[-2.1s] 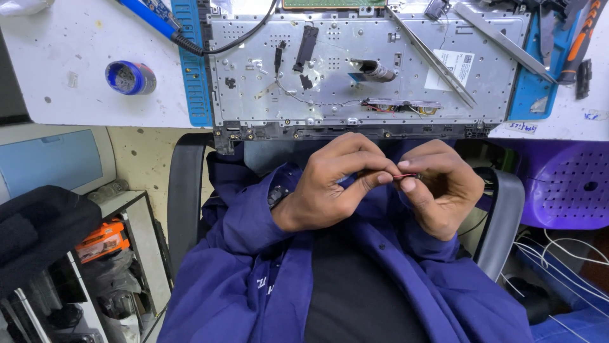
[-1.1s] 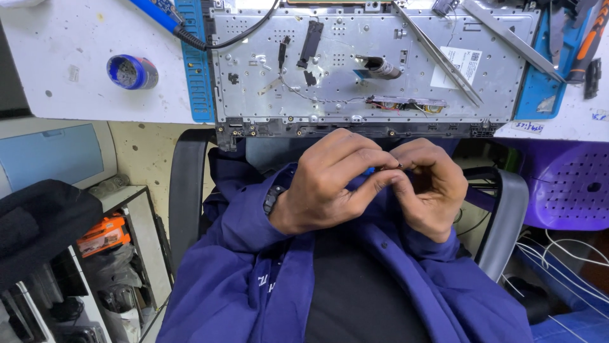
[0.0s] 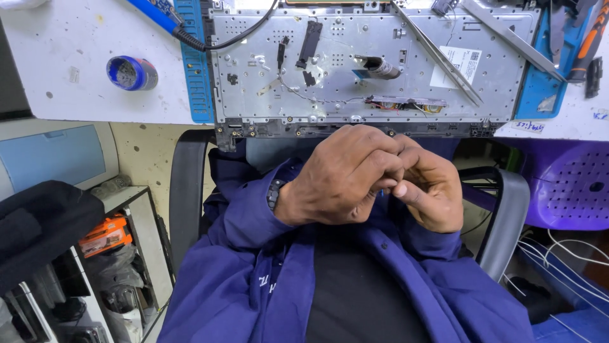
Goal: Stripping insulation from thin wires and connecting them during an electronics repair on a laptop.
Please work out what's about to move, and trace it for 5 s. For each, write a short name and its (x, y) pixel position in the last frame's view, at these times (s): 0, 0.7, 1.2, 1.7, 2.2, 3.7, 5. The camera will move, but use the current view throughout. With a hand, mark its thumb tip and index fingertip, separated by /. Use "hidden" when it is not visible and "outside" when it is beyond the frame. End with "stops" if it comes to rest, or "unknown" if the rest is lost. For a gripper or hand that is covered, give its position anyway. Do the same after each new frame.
blue-wrapped coin cell battery with thin wires: (392, 189) (393, 175) (408, 172) (428, 170) (418, 176) (400, 165) (404, 178)
left hand: (396, 174)/(402, 166) (380, 157)/(382, 156) (376, 163)/(386, 153) (375, 155)/(392, 159) (367, 156)/(388, 168) (382, 155)/(393, 160) (392, 170)/(396, 173)
right hand: (395, 185)/(391, 180) (381, 181)/(388, 171) (403, 178)/(407, 172) (412, 176)/(414, 165) (409, 184)/(414, 166) (393, 167)/(398, 153) (401, 167)/(404, 173)

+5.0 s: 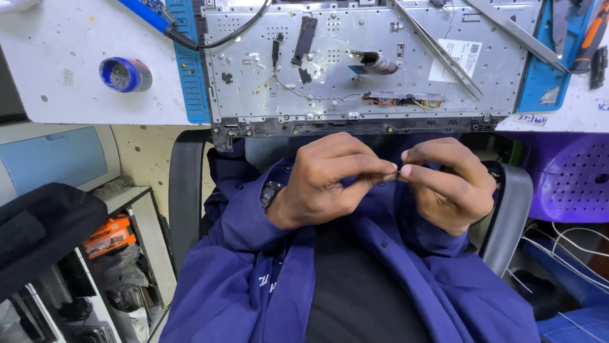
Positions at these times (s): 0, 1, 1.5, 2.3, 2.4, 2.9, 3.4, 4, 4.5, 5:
blue-wrapped coin cell battery with thin wires: (402, 174) (392, 161) (385, 166) (381, 174) (381, 169) (384, 163) (382, 169) (381, 163) (377, 153) (390, 171)
left hand: (389, 167)/(393, 170) (377, 152)/(385, 155) (378, 151)/(373, 149) (367, 152)/(352, 135) (363, 150)/(349, 136) (367, 152)/(369, 141) (357, 144)/(359, 130) (343, 141)/(344, 134) (326, 139)/(331, 132) (340, 156)/(352, 153)
right hand: (398, 163)/(402, 169) (385, 168)/(393, 154) (373, 162)/(382, 154) (388, 173)/(390, 167) (383, 180)/(389, 169) (386, 164)/(385, 155) (383, 167)/(377, 165) (497, 294)/(487, 298) (489, 323)/(500, 323) (422, 188)/(434, 152)

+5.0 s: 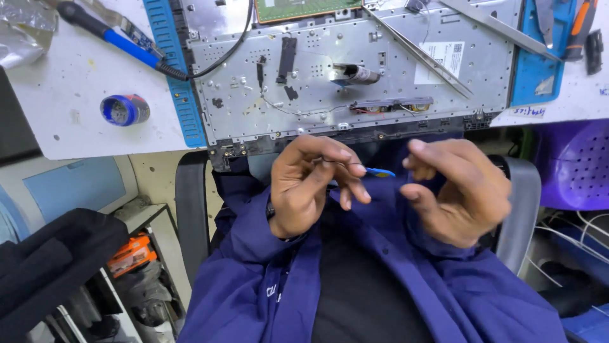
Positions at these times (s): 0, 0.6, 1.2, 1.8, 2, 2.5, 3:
blue-wrapped coin cell battery with thin wires: (380, 172) (393, 170) (371, 176) (363, 168) (351, 167) hidden hidden
left hand: (329, 161)/(341, 157) (357, 178)/(357, 161) (355, 180)/(352, 175) (347, 169)/(347, 164) (336, 168)/(332, 166) (244, 318)/(280, 294) (223, 281)/(254, 280)
right hand: (413, 186)/(422, 149) (396, 169)/(401, 158) (402, 135)/(413, 131) (437, 71)/(440, 67) (481, 78)/(485, 77) (535, 100)/(527, 102) (552, 87)/(536, 87)

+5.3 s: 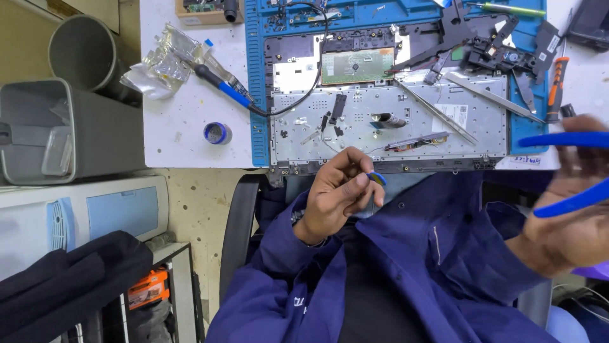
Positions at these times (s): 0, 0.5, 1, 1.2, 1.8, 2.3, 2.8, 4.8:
blue-wrapped coin cell battery with thin wires: (377, 178) (385, 182) (391, 185) (392, 181) (386, 183) (386, 184) (384, 179) (370, 173)
blue-handled wire cutters: hidden (424, 205) (430, 198) (428, 195) (427, 192) (422, 191) (429, 192) (551, 163)
left hand: (364, 174)/(371, 174) (373, 181)/(372, 178) (378, 184)/(375, 180) (383, 185)/(384, 178) (383, 179)/(383, 174) (389, 187)/(380, 185) (384, 181)/(378, 177) (369, 178)/(365, 173)

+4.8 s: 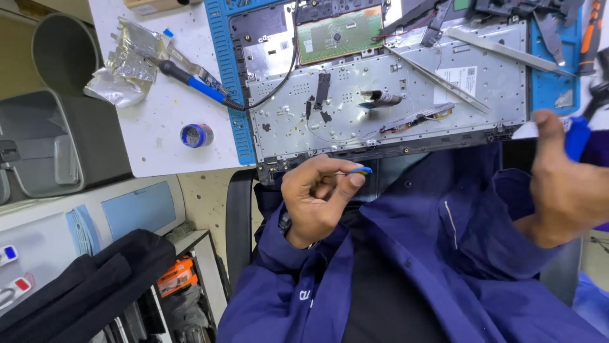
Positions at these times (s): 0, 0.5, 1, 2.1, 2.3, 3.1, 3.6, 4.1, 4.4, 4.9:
blue-wrapped coin cell battery with thin wires: (361, 171) (376, 184) (389, 186) (425, 186) (422, 187) (417, 189) (408, 191) (444, 179) (432, 179) (417, 181)
blue-handled wire cutters: (580, 129) (595, 106) outside stops
left hand: (360, 176)/(356, 170) (377, 190)/(375, 182) (388, 190)/(387, 185) (421, 186)/(420, 183) (417, 184)/(414, 184) (407, 191)/(404, 195) (398, 195)/(396, 201) (396, 201)/(385, 206) (397, 190)/(414, 193) (410, 183)/(411, 179)
right hand: (543, 104)/(572, 148) (606, 47)/outside (461, 183)/(489, 150) (426, 179)/(428, 170) (425, 179)/(422, 173) (420, 183)/(412, 183) (413, 185)/(402, 192) (452, 172)/(440, 169) (438, 180)/(436, 168) (419, 181)/(425, 180)

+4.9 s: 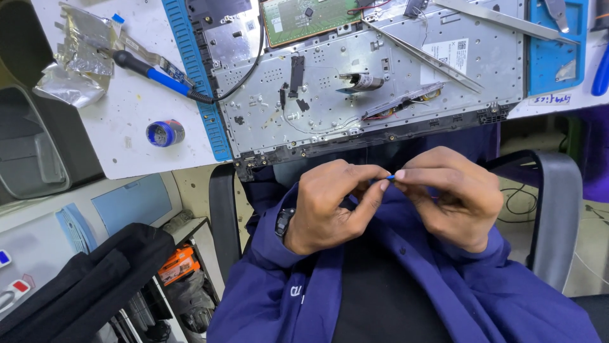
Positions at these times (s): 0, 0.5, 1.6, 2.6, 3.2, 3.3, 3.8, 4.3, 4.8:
blue-wrapped coin cell battery with thin wires: (393, 177) (390, 175) (393, 179) (409, 183) (388, 182) (395, 181) (450, 167) (441, 170) (402, 187)
left hand: (385, 180)/(386, 176) (379, 177)/(382, 175) (377, 182)/(384, 174) (384, 198)/(382, 178) (376, 179)/(379, 181) (376, 181)/(380, 184) (378, 192)/(373, 189) (372, 180)/(387, 178) (396, 188)/(400, 182)
right hand: (396, 176)/(402, 176) (394, 171)/(397, 173) (397, 175)/(401, 172) (417, 180)/(416, 172) (384, 181)/(391, 173) (392, 182)/(396, 174) (452, 170)/(447, 158) (446, 175)/(439, 155) (411, 189)/(407, 177)

